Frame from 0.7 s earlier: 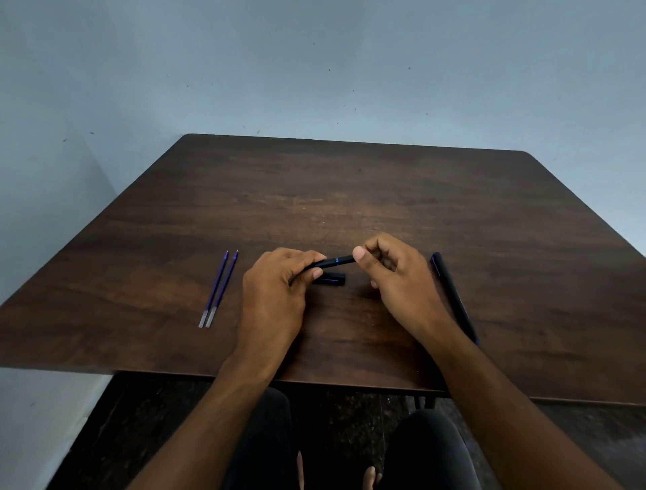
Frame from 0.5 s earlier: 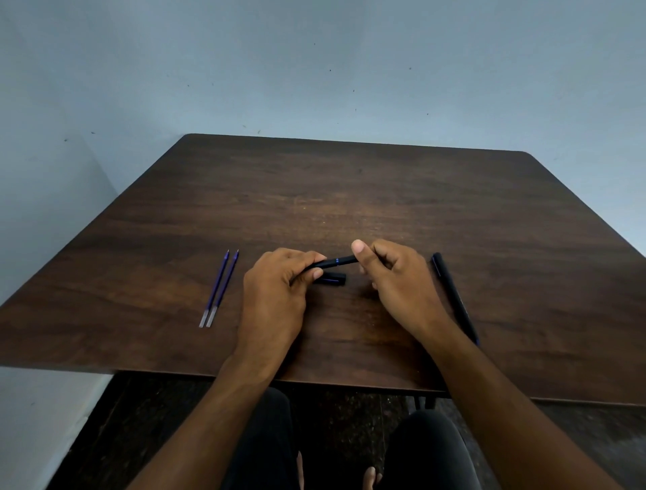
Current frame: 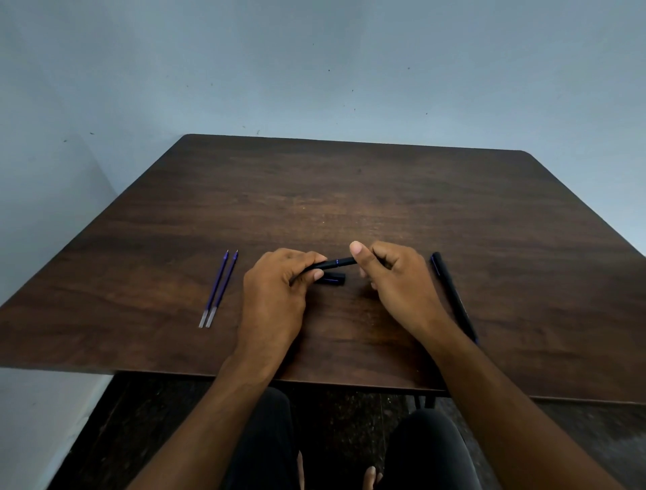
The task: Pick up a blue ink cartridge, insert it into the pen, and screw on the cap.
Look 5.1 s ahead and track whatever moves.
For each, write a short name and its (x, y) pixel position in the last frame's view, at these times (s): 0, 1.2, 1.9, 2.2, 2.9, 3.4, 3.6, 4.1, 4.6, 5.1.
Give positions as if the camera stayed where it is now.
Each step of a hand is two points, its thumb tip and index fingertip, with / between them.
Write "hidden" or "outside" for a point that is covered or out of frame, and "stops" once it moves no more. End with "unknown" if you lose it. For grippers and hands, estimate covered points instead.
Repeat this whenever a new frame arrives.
black pen with blue tip: (334, 263) (333, 263) (333, 266) (329, 258) (318, 252) (318, 254) (320, 256) (324, 260) stops
black pen cap with blue clip: (329, 279) (329, 279) (329, 279) (329, 279) (326, 278) (357, 246) (369, 238) (380, 237) (369, 246) (358, 251)
left hand: (318, 271)/(324, 252) (318, 271)/(324, 253) (318, 272)/(324, 256) (312, 267)/(318, 250) (303, 263)/(305, 245) (305, 265)/(308, 246) (307, 267)/(311, 247) (311, 271)/(317, 250) (315, 273)/(320, 251) (316, 272)/(319, 252)
right hand: (355, 242)/(363, 277) (353, 250)/(358, 275) (358, 243)/(378, 280) (356, 237)/(357, 273) (332, 278)/(330, 258) (354, 255)/(360, 246) (364, 250)/(365, 242) (368, 243)/(361, 241) (354, 255)/(348, 249) (359, 251)/(354, 245)

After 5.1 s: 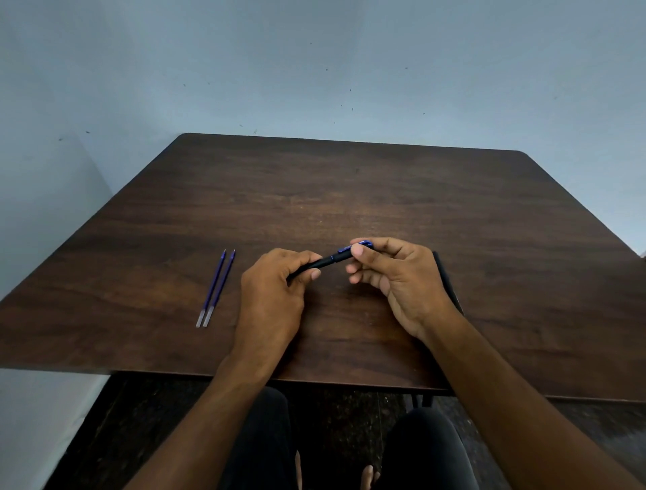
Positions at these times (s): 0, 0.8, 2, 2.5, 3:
black pen with blue tip: (326, 262) (322, 264) (376, 278) (425, 272) (434, 284)
black pen cap with blue clip: (355, 250) (353, 253) (366, 241) (413, 257) (430, 265)
left hand: (314, 271)/(317, 251) (313, 270)/(316, 253) (371, 266)/(370, 277) (400, 261)/(400, 276) (410, 265)/(411, 269)
right hand: (357, 250)/(351, 244) (352, 254)/(345, 253) (378, 260)/(374, 266) (420, 271)/(429, 274) (426, 278)/(442, 286)

